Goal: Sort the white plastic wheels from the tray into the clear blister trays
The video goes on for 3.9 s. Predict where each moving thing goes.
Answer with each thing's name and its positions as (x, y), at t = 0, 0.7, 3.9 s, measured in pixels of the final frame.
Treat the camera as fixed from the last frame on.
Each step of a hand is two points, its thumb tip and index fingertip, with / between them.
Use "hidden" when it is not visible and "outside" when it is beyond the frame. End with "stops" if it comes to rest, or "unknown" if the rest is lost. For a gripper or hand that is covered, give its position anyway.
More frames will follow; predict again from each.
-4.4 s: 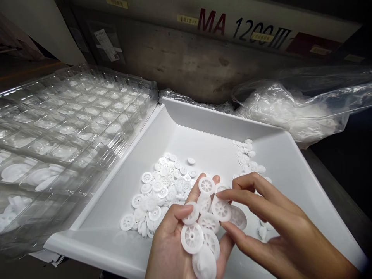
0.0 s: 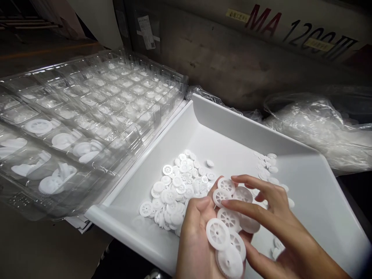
left hand: (212, 192)/(230, 174) (208, 190)/(220, 178) (208, 195)/(219, 176)
right hand: (246, 226)/(228, 206) (245, 231)/(239, 210) (222, 232)/(222, 225)

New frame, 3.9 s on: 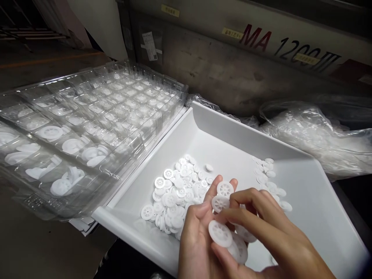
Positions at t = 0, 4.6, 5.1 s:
handful of white plastic wheels: (229, 223) (225, 215) (229, 216)
left hand: (207, 198)/(217, 180) (221, 223)/(211, 179) (222, 224)/(217, 177)

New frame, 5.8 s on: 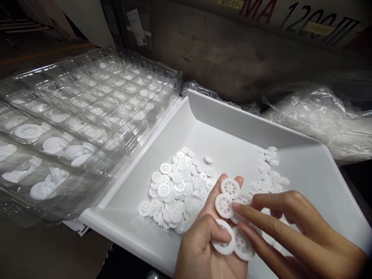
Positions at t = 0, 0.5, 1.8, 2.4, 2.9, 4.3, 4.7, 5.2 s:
handful of white plastic wheels: (232, 217) (238, 221) (242, 222) (239, 223) (244, 224) (246, 228) (251, 246) (245, 247)
left hand: (230, 232)/(225, 182) (230, 233)/(225, 178) (228, 237)/(235, 177) (230, 236)/(227, 178) (226, 233)/(237, 179) (235, 221)/(234, 176) (256, 222)/(244, 190) (252, 215)/(251, 189)
right hand: (253, 221)/(238, 210) (262, 215)/(251, 196) (254, 210)/(245, 180) (258, 205)/(244, 180) (261, 262)/(249, 190) (259, 264)/(254, 184) (265, 257)/(238, 206) (261, 222)/(250, 212)

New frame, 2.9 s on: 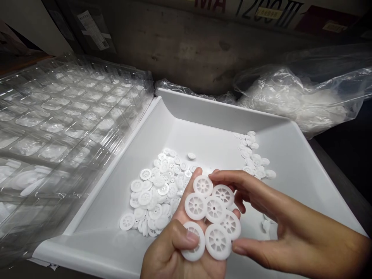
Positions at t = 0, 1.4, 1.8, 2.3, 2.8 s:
handful of white plastic wheels: (210, 218) (216, 220) (223, 238) (219, 239) (214, 235)
small bunch of white plastic wheels: hidden hidden hidden (241, 203) (270, 170)
left hand: (194, 232)/(204, 172) (202, 217)/(206, 169) (225, 212)/(219, 180) (223, 205)/(225, 179) (202, 196)/(218, 190)
right hand: (237, 251)/(220, 181) (232, 254)/(218, 174) (238, 245)/(205, 201) (232, 210)/(220, 204) (262, 153)/(258, 163)

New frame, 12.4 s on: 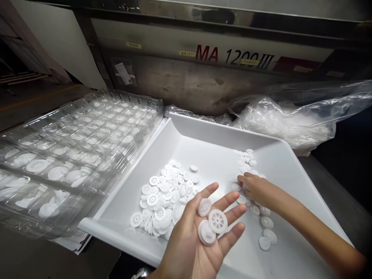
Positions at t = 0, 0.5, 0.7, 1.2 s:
white plastic wheel: hidden (222, 192) (217, 197) (214, 197)
left hand: (203, 190)/(215, 184) (205, 190)/(220, 185) (210, 195)/(224, 186) (205, 199)/(211, 186)
right hand: (236, 187)/(239, 185) (225, 188)/(219, 190) (219, 192)/(214, 192) (222, 215)/(223, 215)

